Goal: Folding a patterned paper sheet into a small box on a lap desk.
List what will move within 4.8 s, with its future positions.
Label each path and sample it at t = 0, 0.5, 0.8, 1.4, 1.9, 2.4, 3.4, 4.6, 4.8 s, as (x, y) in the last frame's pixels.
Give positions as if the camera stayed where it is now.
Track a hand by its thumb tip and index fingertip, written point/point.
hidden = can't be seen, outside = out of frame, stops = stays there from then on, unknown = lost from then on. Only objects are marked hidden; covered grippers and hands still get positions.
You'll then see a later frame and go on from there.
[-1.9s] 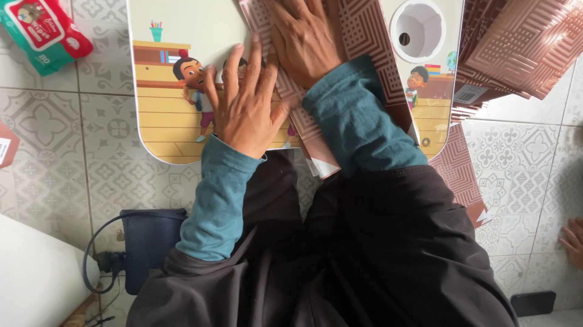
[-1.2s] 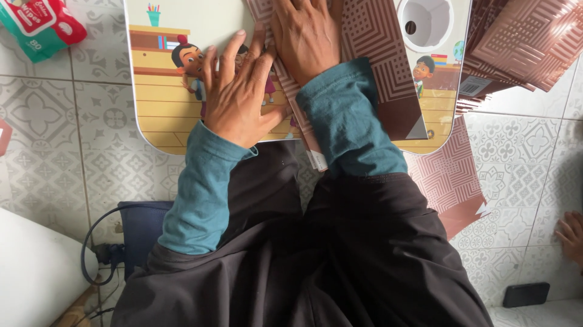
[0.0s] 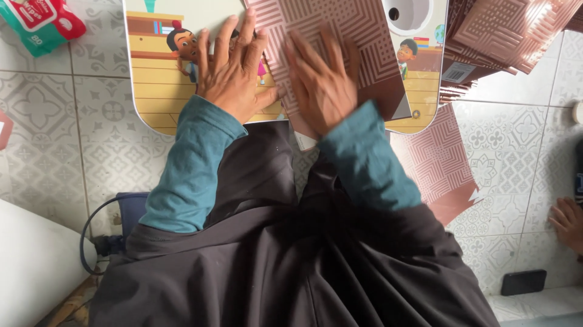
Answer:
rose-gold patterned paper bag: (326, 50) (330, 55) (336, 60) (309, 84) (303, 68) (304, 69) (310, 78) (407, 320) (383, 321)
left hand: (274, 89)/(261, 30) (289, 36)/(291, 2) (292, 39)/(294, 7) (323, 78)/(308, 35) (314, 72)/(315, 33) (320, 74)/(309, 27) (317, 73)/(325, 30) outside outside
right hand: (294, 69)/(286, 41) (293, 98)/(297, 68) (309, 145)/(320, 114) (335, 175)/(329, 158) (335, 56)/(329, 41) (322, 56)/(319, 23) (347, 93)/(343, 71) outside outside

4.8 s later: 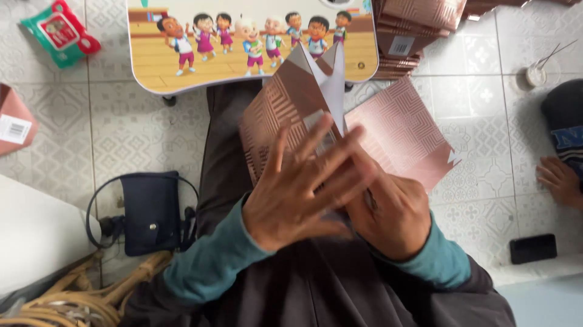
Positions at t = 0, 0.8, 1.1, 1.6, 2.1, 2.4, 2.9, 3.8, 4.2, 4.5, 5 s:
rose-gold patterned paper bag: (296, 132) (283, 115) (270, 117) (266, 116) (255, 111) (250, 109) (233, 112) (324, 115) (331, 130) (314, 154) (322, 154)
left hand: (360, 234)/(368, 160) (254, 176)/(249, 187) (238, 154)/(223, 170) (255, 198)/(241, 121) (255, 177)/(235, 132) (253, 182)/(247, 129) (250, 169)/(237, 160) (312, 140)/(308, 144) (319, 115)/(321, 130) (316, 124)/(329, 137) (330, 159)/(328, 161)
right hand: (350, 180)/(351, 143) (305, 181)/(276, 178) (315, 177)/(277, 157) (271, 186)/(272, 128) (271, 181)/(262, 133) (266, 180)/(257, 135) (275, 153)/(264, 147) (342, 158)/(336, 154) (344, 159)/(345, 146) (354, 158)/(354, 147) (341, 162)/(345, 154)

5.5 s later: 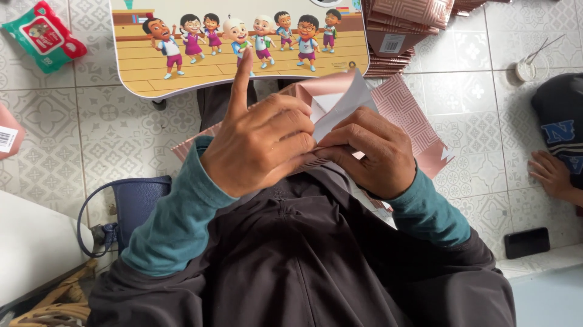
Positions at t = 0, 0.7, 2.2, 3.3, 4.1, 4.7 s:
rose-gold patterned paper bag: (301, 132) (297, 132) (293, 190) (294, 193) (318, 129) (323, 124)
left hand: (314, 148)/(311, 143) (309, 146)/(306, 153) (278, 158)/(284, 165) (286, 156)/(291, 160) (351, 240)/(332, 137) (297, 152)/(289, 161)
right hand: (318, 152)/(327, 147) (321, 154)/(320, 150) (322, 158)/(319, 144) (307, 154)/(305, 147) (358, 80)/(361, 88) (342, 183)/(318, 169)

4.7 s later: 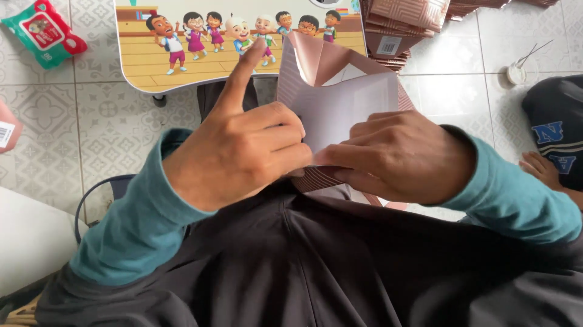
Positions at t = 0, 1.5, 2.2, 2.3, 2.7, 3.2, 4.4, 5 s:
rose-gold patterned paper bag: (332, 114) (325, 103) (312, 90) (313, 89) (277, 140) (292, 128) (292, 148) (299, 173)
left hand: (305, 141)/(297, 149) (315, 148)/(304, 138) (299, 127)/(293, 125) (299, 115)/(298, 118) (287, 121)/(294, 126) (309, 131)/(307, 126) (285, 119)/(301, 100) (287, 127)/(300, 123)
right hand: (349, 174)/(325, 159) (335, 155)/(332, 146) (334, 141)/(335, 147) (336, 139)/(339, 149) (331, 144)/(333, 126) (327, 145)/(334, 129) (319, 192)/(321, 189) (320, 127)/(324, 111)

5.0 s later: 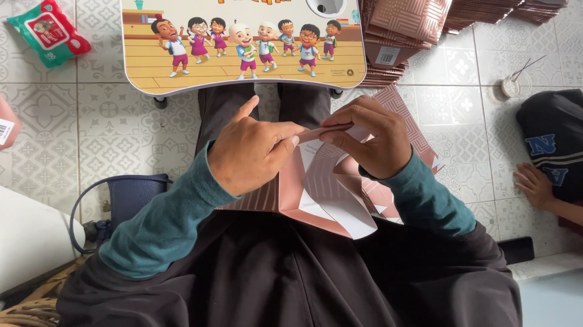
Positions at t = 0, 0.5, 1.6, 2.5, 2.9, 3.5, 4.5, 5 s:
rose-gold patterned paper bag: (301, 182) (301, 184) (302, 170) (288, 56) (280, 29) (280, 37) stops
left hand: (290, 138)/(301, 134) (288, 144)/(292, 145) (286, 117)/(285, 128) (256, 90)/(247, 79) (240, 69)/(243, 47) (239, 57)/(253, 52) (243, 62)/(246, 49) (246, 45)/(234, 37)
right hand: (321, 137)/(325, 123) (323, 132)/(326, 134) (325, 127)/(314, 109) (340, 82)/(350, 66) (332, 61)/(321, 46) (318, 62)/(312, 49) (319, 64)/(317, 50) (322, 50)/(323, 43)

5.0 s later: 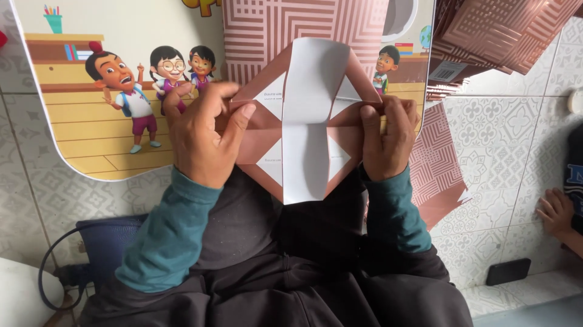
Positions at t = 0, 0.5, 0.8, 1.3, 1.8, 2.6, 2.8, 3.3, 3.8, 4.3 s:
rose-gold patterned paper bag: (305, 91) (304, 90) (300, 88) (299, 92) (298, 102) (299, 92) (294, 92) (292, 100) (298, 101) (292, 97)
left hand: (250, 104)/(231, 97) (254, 112)/(232, 90) (273, 150)/(257, 107) (286, 152)/(270, 111) (282, 154)/(276, 122) (254, 102)/(271, 110) (257, 128)/(270, 115) (266, 154)/(264, 122) (251, 165)/(284, 142) (268, 163)/(259, 161)
right hand: (365, 112)/(370, 99) (346, 129)/(344, 116) (336, 146)/(337, 117) (329, 143)/(329, 117) (289, 165)/(283, 135) (358, 115)/(351, 107) (355, 121)/(340, 113) (261, 145)/(264, 107) (329, 181)/(347, 131) (329, 173)/(339, 162)

